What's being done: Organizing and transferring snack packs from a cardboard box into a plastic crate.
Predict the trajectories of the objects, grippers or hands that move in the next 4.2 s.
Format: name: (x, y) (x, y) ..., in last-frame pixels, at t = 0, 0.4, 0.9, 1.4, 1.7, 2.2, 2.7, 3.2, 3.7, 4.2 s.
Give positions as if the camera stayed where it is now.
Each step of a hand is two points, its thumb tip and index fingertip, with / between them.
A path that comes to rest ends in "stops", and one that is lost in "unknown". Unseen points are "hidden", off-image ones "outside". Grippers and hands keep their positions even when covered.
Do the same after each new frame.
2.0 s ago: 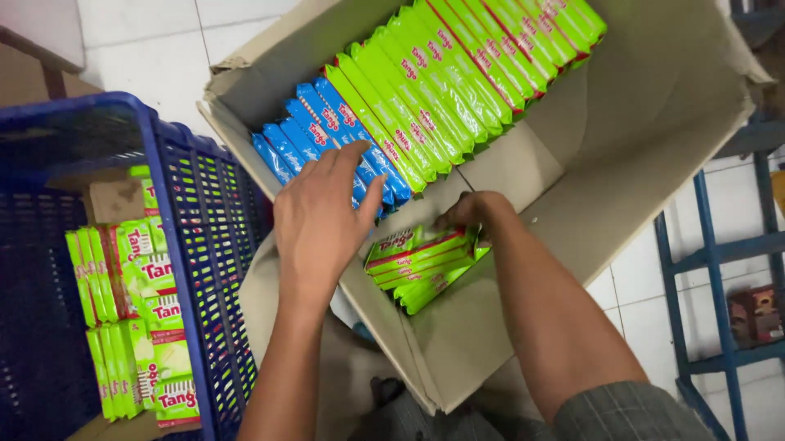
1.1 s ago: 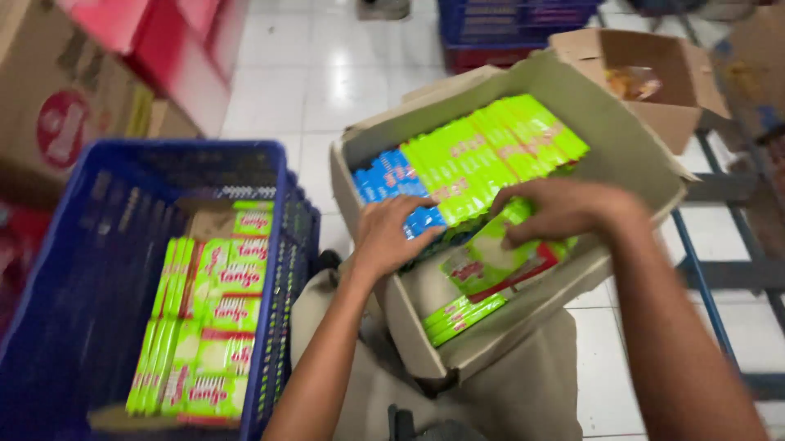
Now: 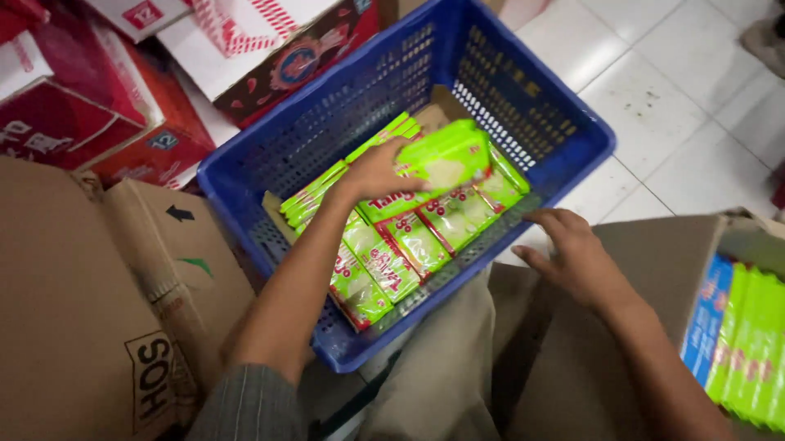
bunch of green Tango wafer packs: (429, 168) (357, 184) (346, 206) (346, 208) (348, 207) (336, 209) (330, 217) (335, 208) stops
left hand: (429, 188)/(418, 147) (360, 196)/(344, 166) (347, 209)/(332, 184) (351, 189)/(342, 188) (355, 188)/(345, 187) (393, 175)/(392, 160) (379, 184)/(373, 182) (360, 191)/(340, 175) (345, 192)/(321, 186) (421, 141)/(403, 130)
right hand: (516, 251)/(520, 216) (450, 220)/(460, 201) (451, 218)/(463, 209) (454, 217)/(467, 212) (454, 218)/(465, 213) (459, 213)/(466, 207) (463, 210)/(468, 207) (466, 211)/(473, 209) (464, 215)/(471, 209) (683, 325)/(679, 300)

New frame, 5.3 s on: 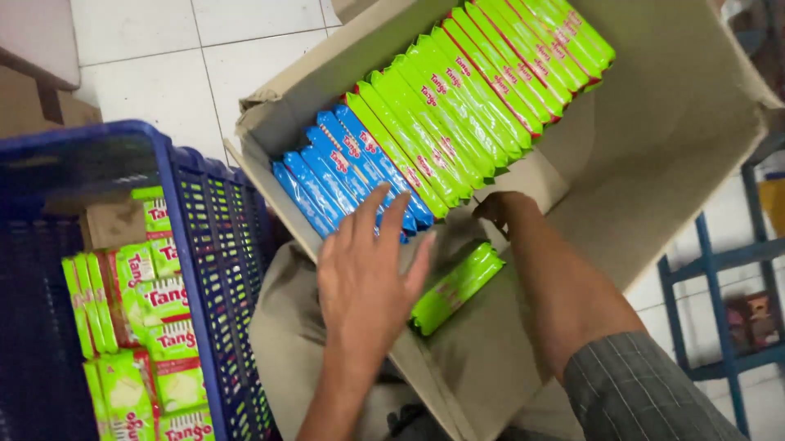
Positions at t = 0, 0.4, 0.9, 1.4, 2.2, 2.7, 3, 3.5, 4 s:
bunch of green Tango wafer packs: (456, 288) (456, 288) (450, 289) (459, 299) outside outside outside (135, 428) outside
left hand: (431, 238)/(407, 196) (429, 234)/(413, 191) (431, 222)/(420, 197) (422, 237)/(407, 217) outside/(439, 327) outside/(126, 437) outside/(30, 422) (161, 437)/(139, 372) (139, 393)/(139, 373)
right hand: (471, 199)/(490, 196) (453, 238)/(471, 240) (457, 253)/(466, 264) (436, 279)/(455, 258) outside/(563, 385) outside outside/(14, 402) (181, 407)/(174, 367) (143, 394)/(156, 368)

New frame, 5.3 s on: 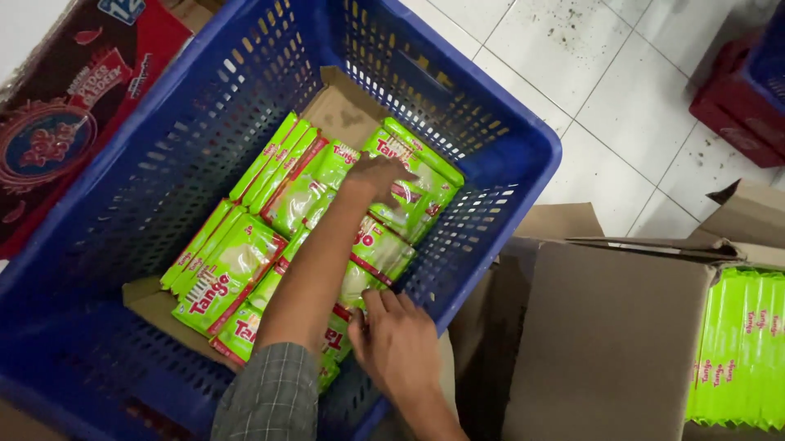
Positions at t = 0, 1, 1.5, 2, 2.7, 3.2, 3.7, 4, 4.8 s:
bunch of green Tango wafer packs: (402, 196) (397, 211) (398, 203) (392, 199) (387, 193) (390, 206) (393, 222) stops
left hand: (395, 213)/(418, 178) (387, 188)/(352, 148) (390, 188)/(357, 151) (369, 184)/(365, 159) (357, 184)/(340, 146) (367, 198)/(348, 164) (389, 238)/(383, 213) (395, 232)/(402, 219) outside
right hand: (356, 313)/(367, 315) (361, 319)/(371, 318) (362, 314)/(370, 313) (360, 313)/(369, 316) (362, 320)/(369, 320) (357, 316)/(366, 317) (350, 348)/(366, 331) (479, 413)/(465, 371) outside

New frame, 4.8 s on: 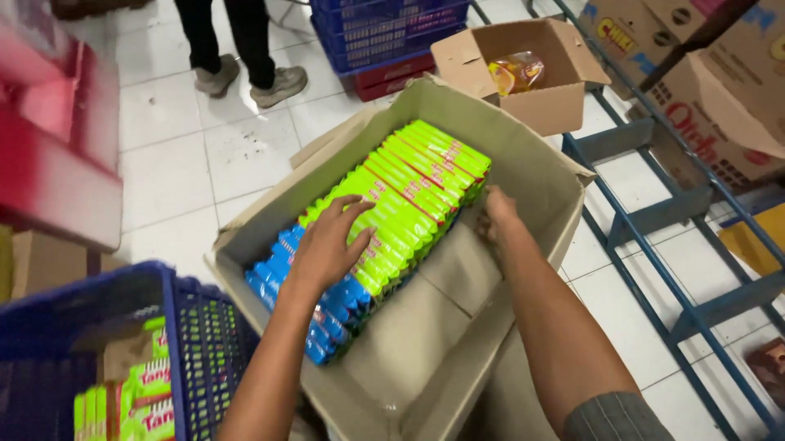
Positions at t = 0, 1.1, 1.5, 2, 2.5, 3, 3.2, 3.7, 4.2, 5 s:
bunch of green Tango wafer packs: (451, 148) (457, 144) (486, 162) (431, 179) (243, 357) (148, 404) (53, 422) (15, 415) (90, 360) (103, 352)
left hand: (370, 231)/(374, 207) (364, 236)/(363, 220) (359, 251)/(364, 231) (379, 277)/(330, 230) (197, 397)/(177, 376) outside/(92, 413) outside/(14, 431) outside (54, 364)/(52, 377) (127, 325)/(76, 339)
right hand: (488, 186)/(495, 198) (481, 146)/(471, 165) (508, 150)/(517, 163) (494, 166)/(479, 175) (317, 321)/(312, 303) (231, 362)/(252, 324) (124, 401)/(157, 351) (153, 366)/(163, 352) (155, 364)/(148, 356) (146, 362)/(138, 355)

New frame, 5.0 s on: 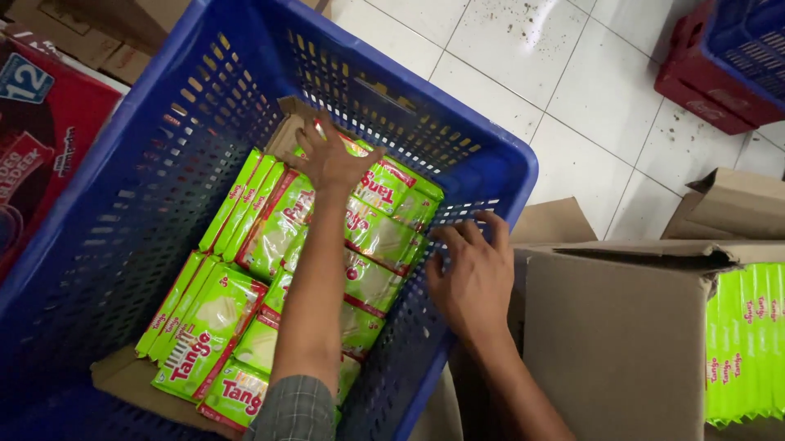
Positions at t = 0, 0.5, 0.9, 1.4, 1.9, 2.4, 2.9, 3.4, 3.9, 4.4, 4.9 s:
bunch of green Tango wafer packs: (356, 168) (351, 168) (356, 171) (364, 174) (391, 191) (392, 189) (391, 205) stops
left hand: (384, 153)/(325, 115) (397, 167)/(390, 163) (402, 169)/(394, 160) (381, 177)/(315, 120) (410, 197)/(360, 144) (420, 229)/(425, 198) (395, 269)/(390, 266) outside outside outside outside
right hand: (436, 258)/(431, 239) (436, 255)/(432, 238) (437, 255)/(431, 239) (439, 255)/(432, 240) (438, 256)/(432, 239) (435, 257)/(432, 243) (402, 299)/(409, 256) outside outside outside/(781, 370) outside

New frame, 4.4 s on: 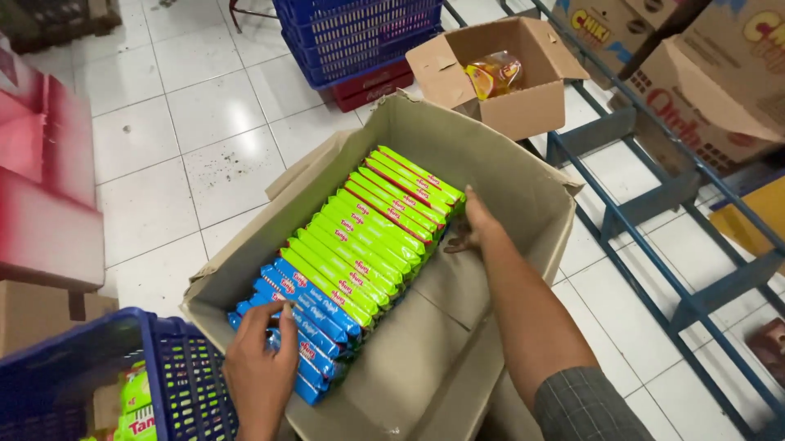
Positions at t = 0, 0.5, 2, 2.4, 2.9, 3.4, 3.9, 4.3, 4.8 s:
bunch of green Tango wafer packs: (417, 180) (416, 178) outside outside outside outside (75, 408) (91, 417) (112, 416)
left hand: (285, 314)/(287, 306) (292, 307)/(293, 303) outside outside outside outside (99, 418)/(24, 405) (91, 412)/(68, 406) (96, 392)/(83, 385)
right hand: (467, 185)/(461, 209) (438, 187)/(460, 191) outside outside/(86, 438) outside outside outside outside outside/(122, 440)

